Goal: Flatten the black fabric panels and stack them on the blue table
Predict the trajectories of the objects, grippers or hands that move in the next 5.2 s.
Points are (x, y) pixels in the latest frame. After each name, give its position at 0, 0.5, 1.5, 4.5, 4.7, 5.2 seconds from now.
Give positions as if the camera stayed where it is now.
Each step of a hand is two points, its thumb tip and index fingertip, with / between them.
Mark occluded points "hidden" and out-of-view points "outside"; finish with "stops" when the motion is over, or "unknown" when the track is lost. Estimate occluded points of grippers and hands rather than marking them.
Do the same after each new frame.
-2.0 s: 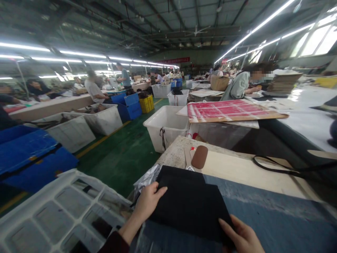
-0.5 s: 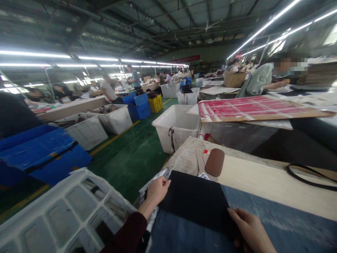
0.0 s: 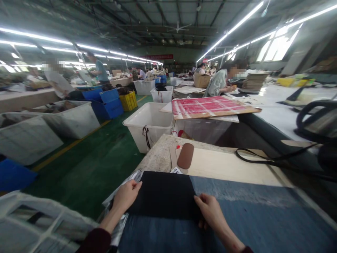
black fabric panel: (164, 195) (165, 196) (161, 193) (164, 204) stops
left hand: (139, 182)/(136, 190) (138, 182)/(135, 188) (142, 186)/(143, 183) unknown
right hand: (193, 196)/(195, 204) (192, 197)/(194, 206) outside unknown

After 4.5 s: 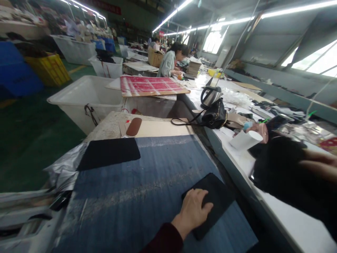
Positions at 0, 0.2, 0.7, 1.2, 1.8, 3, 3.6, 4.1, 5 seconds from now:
black fabric panel: hidden (197, 209) (154, 214) (139, 207) (144, 211) (144, 229) (139, 225) (118, 159) (118, 155)
left hand: (211, 206)/(209, 195) (188, 190)/(196, 185) (150, 211)/(153, 216) (115, 201)/(117, 204) (112, 204)/(117, 200) (115, 236)/(113, 229) (98, 237)/(96, 246) (82, 151)/(79, 156) (84, 148)/(82, 154)

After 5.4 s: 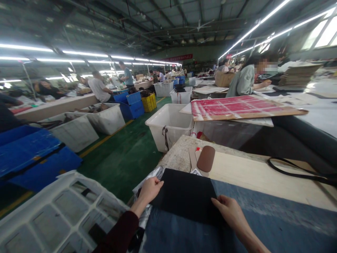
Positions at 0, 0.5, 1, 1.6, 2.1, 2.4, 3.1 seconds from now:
black fabric panel: (186, 195) (185, 196) (175, 184) stops
left hand: (162, 181)/(160, 187) (163, 182)/(159, 184) (196, 237)/(190, 226) unknown
right hand: (213, 198)/(218, 208) (213, 199)/(218, 208) outside unknown

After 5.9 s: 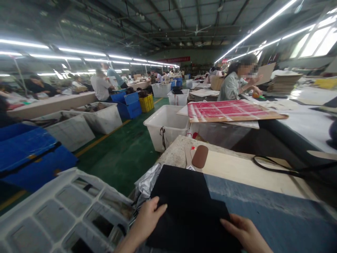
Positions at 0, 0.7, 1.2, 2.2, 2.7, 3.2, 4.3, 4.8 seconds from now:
black fabric panel: (189, 223) (182, 190) stops
left hand: (168, 205)/(161, 212) (162, 173)/(160, 178) (162, 173)/(160, 178) (161, 173)/(159, 178) (162, 173)/(158, 175) (166, 170)/(165, 167) (167, 172)/(168, 169) (168, 171)/(168, 169)
right hand: (216, 212)/(213, 216) (204, 185)/(207, 193) stops

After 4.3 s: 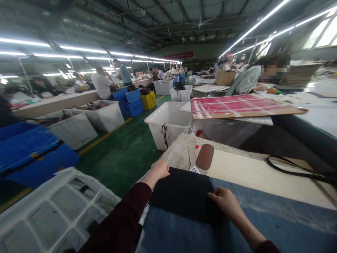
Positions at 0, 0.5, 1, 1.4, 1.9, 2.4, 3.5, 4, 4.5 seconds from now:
black fabric panel: (184, 195) (184, 193) (182, 193) (187, 194) (187, 194) (187, 194) (187, 194) (187, 195) (183, 187)
left hand: (168, 175)/(169, 172) (168, 174)/(168, 172) (168, 173)/(168, 172) (178, 178)/(179, 177) (183, 195)/(187, 189) (183, 196)/(186, 190) (182, 195)/(185, 190) (182, 198)/(184, 190) (192, 212)/(193, 201)
right hand: (210, 193)/(214, 198) (211, 193)/(214, 198) (211, 193)/(215, 198) (212, 194)/(215, 198) (212, 194)/(216, 198) (210, 183)/(210, 179) (208, 183)/(211, 186) (206, 187)/(205, 186) outside

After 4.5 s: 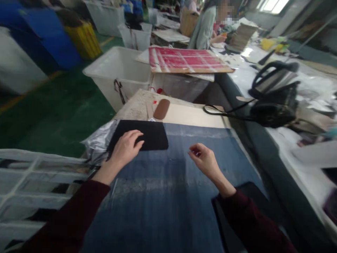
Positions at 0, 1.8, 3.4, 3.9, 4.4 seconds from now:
black fabric panel: (240, 214) hidden (134, 157) (137, 134) (137, 133)
left hand: (144, 142)/(145, 136) outside (111, 148)/(113, 154) (114, 131)/(114, 135) (116, 129)/(114, 134)
right hand: (191, 153)/(191, 153) outside (162, 148)/(162, 153) (160, 133)/(163, 138) (161, 133)/(164, 139)

